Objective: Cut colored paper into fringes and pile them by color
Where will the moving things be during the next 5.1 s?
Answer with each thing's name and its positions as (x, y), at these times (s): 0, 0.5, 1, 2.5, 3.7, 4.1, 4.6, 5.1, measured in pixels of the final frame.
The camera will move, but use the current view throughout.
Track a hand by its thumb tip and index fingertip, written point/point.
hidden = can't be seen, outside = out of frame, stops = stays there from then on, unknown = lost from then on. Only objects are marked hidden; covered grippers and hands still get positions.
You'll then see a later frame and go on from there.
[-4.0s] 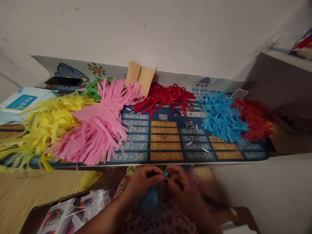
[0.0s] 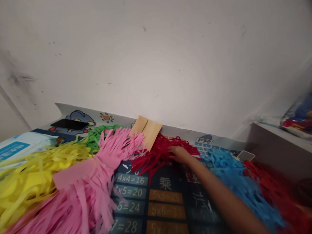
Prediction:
red fringed paper sheet: hidden hidden hidden (164, 147) (155, 233) outside outside outside
right hand: (170, 157)/(166, 153) (171, 154)/(169, 154) (171, 150)/(170, 152) (163, 158)/(167, 154) (195, 216)/(164, 200) unknown

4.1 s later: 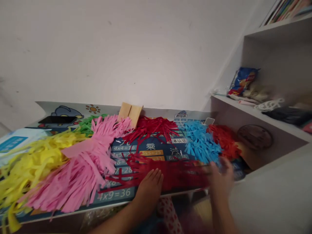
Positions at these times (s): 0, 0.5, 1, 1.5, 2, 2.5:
red fringed paper sheet: (166, 174) (161, 170) (160, 170) (160, 169) (165, 165) (163, 164)
left hand: (159, 183)/(163, 175) (152, 178)/(154, 171) (154, 167)/(151, 174) (154, 161)/(149, 165) (155, 163)/(156, 162) (155, 167)/(155, 167)

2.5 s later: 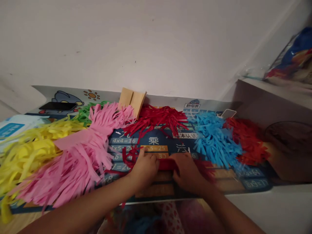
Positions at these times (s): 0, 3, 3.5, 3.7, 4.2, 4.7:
right hand: (176, 167)/(168, 158) outside outside outside (175, 178)/(171, 173) (166, 164)/(164, 163)

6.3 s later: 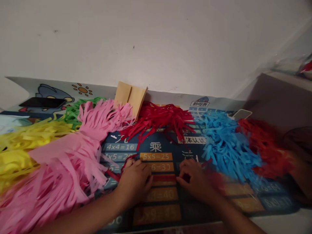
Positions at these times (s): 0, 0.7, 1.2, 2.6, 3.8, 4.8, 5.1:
red fringed paper sheet: (164, 178) (161, 175) (165, 176) outside (156, 151) stops
right hand: (179, 177)/(182, 178) (166, 177)/(167, 177) (177, 175)/(178, 176) outside (162, 154)/(160, 154) (161, 152)/(159, 152) (160, 153)/(158, 151)

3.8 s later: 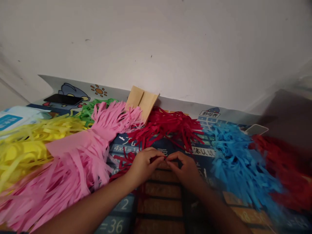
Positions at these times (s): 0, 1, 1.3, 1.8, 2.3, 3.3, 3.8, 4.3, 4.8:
red fringed paper sheet: (164, 158) (165, 158) (165, 159) (163, 159) (165, 158) (166, 159) (164, 155) outside outside
left hand: (163, 158)/(166, 158) (163, 159)/(166, 161) (162, 160)/(164, 156) (161, 159)/(166, 153) (161, 160)/(165, 159) (161, 159)/(165, 159) (164, 157)/(163, 159) outside outside
right hand: (169, 162)/(167, 162) (169, 160)/(166, 159) (168, 161)/(166, 159) (167, 160)/(167, 159) (168, 159)/(166, 158) (170, 159)/(169, 160) (168, 152)/(169, 152) outside outside

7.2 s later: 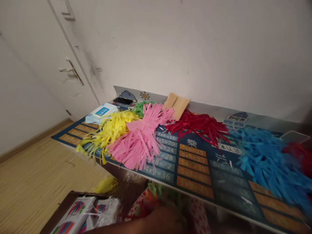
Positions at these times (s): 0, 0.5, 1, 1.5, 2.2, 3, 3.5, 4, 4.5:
pink fringed paper sheet: (136, 125) (132, 127) (166, 132) (192, 149) (186, 158) (185, 167) (191, 172) (169, 144) (200, 177)
left hand: (180, 231)/(181, 233) (134, 123)/(132, 123) (171, 132)/(170, 137) (198, 156)/(190, 155) (193, 165)/(183, 169) (197, 168)/(180, 165) (182, 157)/(186, 158) (161, 159)/(172, 149) (197, 180)/(200, 175)

